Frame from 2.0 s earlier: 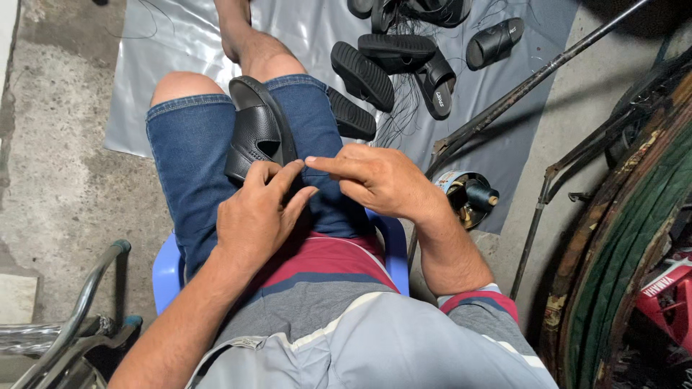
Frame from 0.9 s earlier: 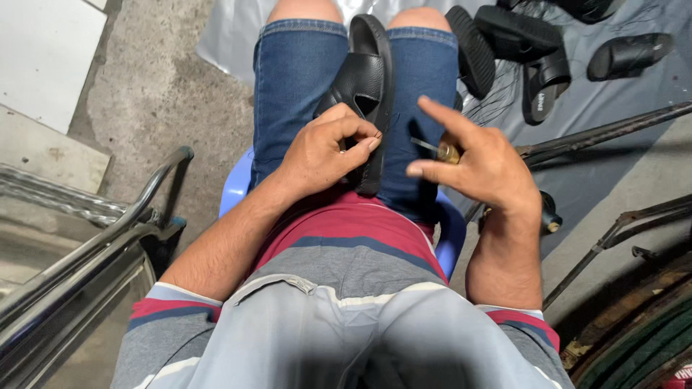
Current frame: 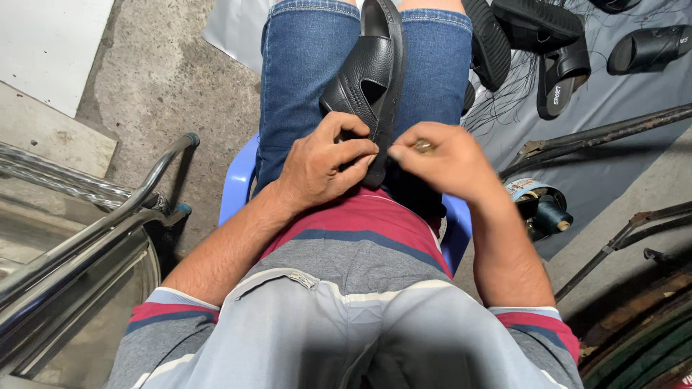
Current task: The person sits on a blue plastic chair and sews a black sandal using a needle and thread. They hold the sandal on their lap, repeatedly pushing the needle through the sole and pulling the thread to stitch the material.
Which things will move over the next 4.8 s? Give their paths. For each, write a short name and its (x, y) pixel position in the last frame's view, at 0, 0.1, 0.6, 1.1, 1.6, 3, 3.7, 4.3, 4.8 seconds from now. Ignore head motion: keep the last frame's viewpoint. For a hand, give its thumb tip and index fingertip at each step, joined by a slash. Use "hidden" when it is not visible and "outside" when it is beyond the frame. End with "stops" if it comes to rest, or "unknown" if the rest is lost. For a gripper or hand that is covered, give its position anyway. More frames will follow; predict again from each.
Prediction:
brass-handled stitching awl: (423, 145) (422, 143) (416, 132) (431, 135) (427, 143) hidden hidden hidden hidden
left hand: (368, 157)/(375, 150) (365, 156)/(371, 149) (336, 151)/(336, 132) (284, 151)/(309, 137) (349, 150)/(354, 155) (372, 151)/(368, 150) (331, 170)/(339, 155) (342, 158)/(345, 150) (355, 149)/(343, 140)
right hand: (405, 148)/(408, 141) (489, 125)/(487, 119) (405, 140)/(411, 113) (406, 132)/(406, 128) (400, 133)/(398, 130) (407, 146)/(387, 135) (395, 139)/(388, 132) (392, 138)/(386, 129) (391, 138)/(384, 127)

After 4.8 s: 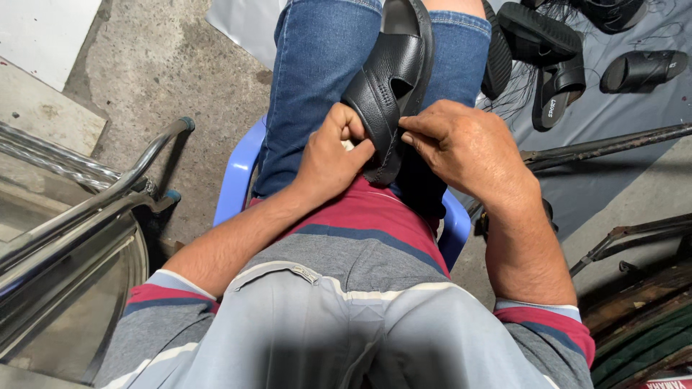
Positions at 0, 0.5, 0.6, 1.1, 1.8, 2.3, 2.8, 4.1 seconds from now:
black sewing thread: hidden hidden hidden hidden (356, 137) (356, 147) (357, 156) (427, 126)
left hand: (368, 145)/(357, 135) (370, 150)/(361, 141) (373, 150)/(365, 140) (367, 140)/(357, 133) (347, 137)/(333, 135) (347, 141)/(352, 115) (332, 172)/(335, 165) (410, 153)/(408, 106)
right hand: (407, 136)/(401, 125) (420, 140)/(408, 134) (417, 140)/(408, 134) (410, 135)/(407, 129) (406, 136)/(404, 125) (405, 137)/(402, 125) (408, 138)/(403, 126) (469, 150)/(439, 116)

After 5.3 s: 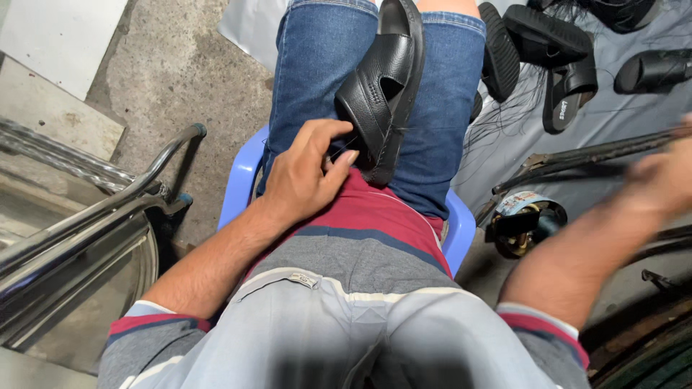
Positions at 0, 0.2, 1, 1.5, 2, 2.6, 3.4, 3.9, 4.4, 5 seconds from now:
black sandal: (384, 89) (384, 88) (387, 90) (383, 86) (393, 106) (380, 90) (384, 82) stops
brass-handled stitching awl: hidden (446, 138) (443, 135) (434, 124) (448, 164) (429, 144) (403, 116) (399, 112) hidden hidden
black sewing thread: (405, 130) (405, 132) (403, 145) (392, 119) (407, 161) hidden hidden hidden hidden hidden
left hand: (351, 153)/(355, 130) (344, 147)/(348, 135) (361, 156)/(353, 125) (360, 128)/(368, 133) (200, 138)/(197, 133) (364, 146)/(354, 122) (384, 142)/(373, 135) (379, 138)/(375, 129) (376, 136)/(373, 131) (374, 136)/(372, 131)
right hand: (605, 124)/(621, 103) (434, 127)/(440, 109) (408, 136)/(415, 127) (402, 117)/(405, 113) (415, 157)/(419, 153) (412, 187)/(412, 169) (423, 125)/(411, 115) (424, 126)/(408, 115) stops

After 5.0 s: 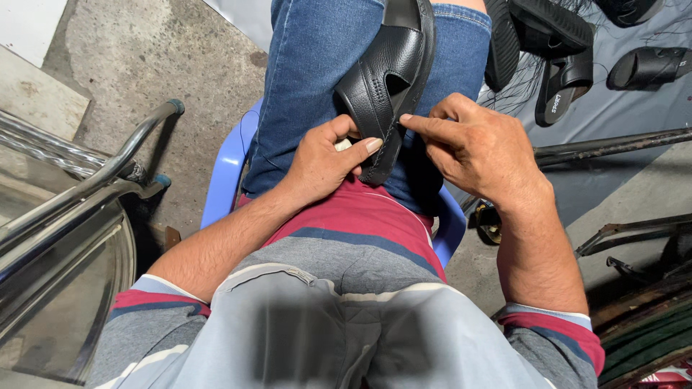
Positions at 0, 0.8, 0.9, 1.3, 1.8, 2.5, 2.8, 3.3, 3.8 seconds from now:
black sewing thread: hidden hidden hidden hidden (355, 143) hidden hidden hidden (430, 153)
left hand: (375, 144)/(373, 137) (378, 148)/(379, 146) (379, 148)/(381, 145) (370, 151)/(373, 143) (343, 145)/(350, 133) (354, 144)/(340, 136) (371, 148)/(362, 138) (364, 143)/(356, 136) (370, 135)/(366, 116)
right hand: (428, 138)/(410, 126) (413, 139)/(400, 123) (413, 135)/(402, 122) (406, 126)/(407, 125) (412, 131)/(408, 129) (426, 143)/(409, 131) (408, 132)/(410, 131) (407, 133)/(405, 127) (468, 148)/(451, 111)

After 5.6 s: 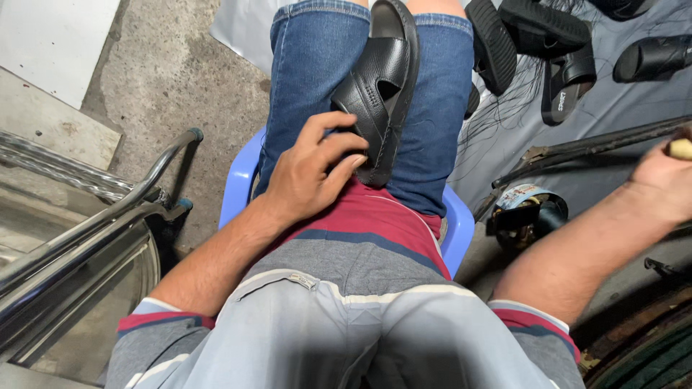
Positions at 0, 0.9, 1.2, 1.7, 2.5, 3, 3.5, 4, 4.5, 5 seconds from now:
black sandal: (378, 91) (376, 93) (374, 94) (370, 95) (377, 97) (400, 95) (427, 96) (432, 92) (397, 93) (381, 97)
brass-handled stitching awl: (679, 149) (435, 119) (437, 121) (430, 121) (456, 142) (454, 152) (448, 187) (451, 183) (430, 162) (447, 152)
black sewing thread: hidden (399, 114) (397, 117) (388, 119) hidden hidden hidden hidden hidden (335, 139)
left hand: (358, 157)/(359, 146) (288, 131)/(308, 123) (355, 144)/(350, 148) (339, 132)/(352, 139) (180, 108)/(173, 111) (385, 150)/(370, 79) (424, 134)/(418, 58) (428, 100)/(422, 37) (360, 136)/(363, 92) (295, 153)/(308, 137)
right hand: (671, 134)/(668, 133) (410, 111)/(412, 104) (410, 108)/(412, 101) (402, 107)/(404, 102) (419, 128)/(442, 111) (420, 147)/(446, 105) (476, 134)/(453, 104) (481, 126)/(458, 93) (394, 164)/(448, 112) (416, 142)/(429, 119)

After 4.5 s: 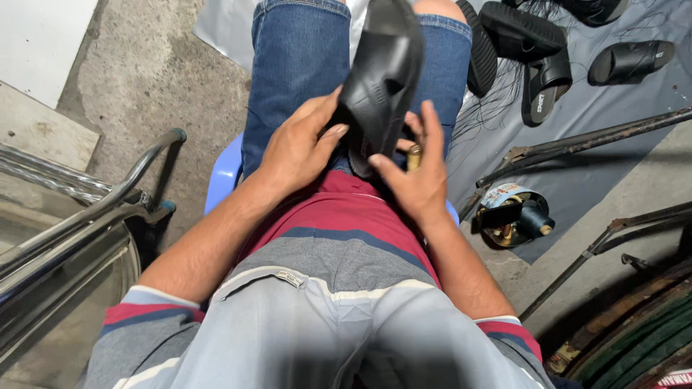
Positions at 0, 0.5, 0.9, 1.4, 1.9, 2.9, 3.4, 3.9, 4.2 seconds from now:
black sandal: (381, 86) (364, 90) (364, 89) (364, 90) (366, 90) stops
brass-handled stitching awl: (414, 156) (430, 146) (411, 139) (417, 136) (420, 136) (422, 136) (412, 132) (392, 124) (379, 119)
black sewing thread: hidden (319, 133) (381, 126) (383, 126) (384, 123) hidden hidden hidden hidden
left hand: (344, 129)/(346, 85) (278, 146)/(291, 131) (341, 153)/(337, 154) (288, 116)/(302, 110) (346, 131)/(350, 134) (353, 156)/(348, 132) (351, 150)/(353, 148) (372, 125)/(362, 131) (368, 125)/(363, 126)
right hand: (378, 158)/(431, 106) (400, 135)/(412, 112) (391, 131)/(393, 128) (396, 127)/(397, 125) (395, 123)/(395, 122) (396, 138)/(394, 108) (391, 132)/(393, 125) (397, 133)/(385, 114) (398, 132)/(384, 118)

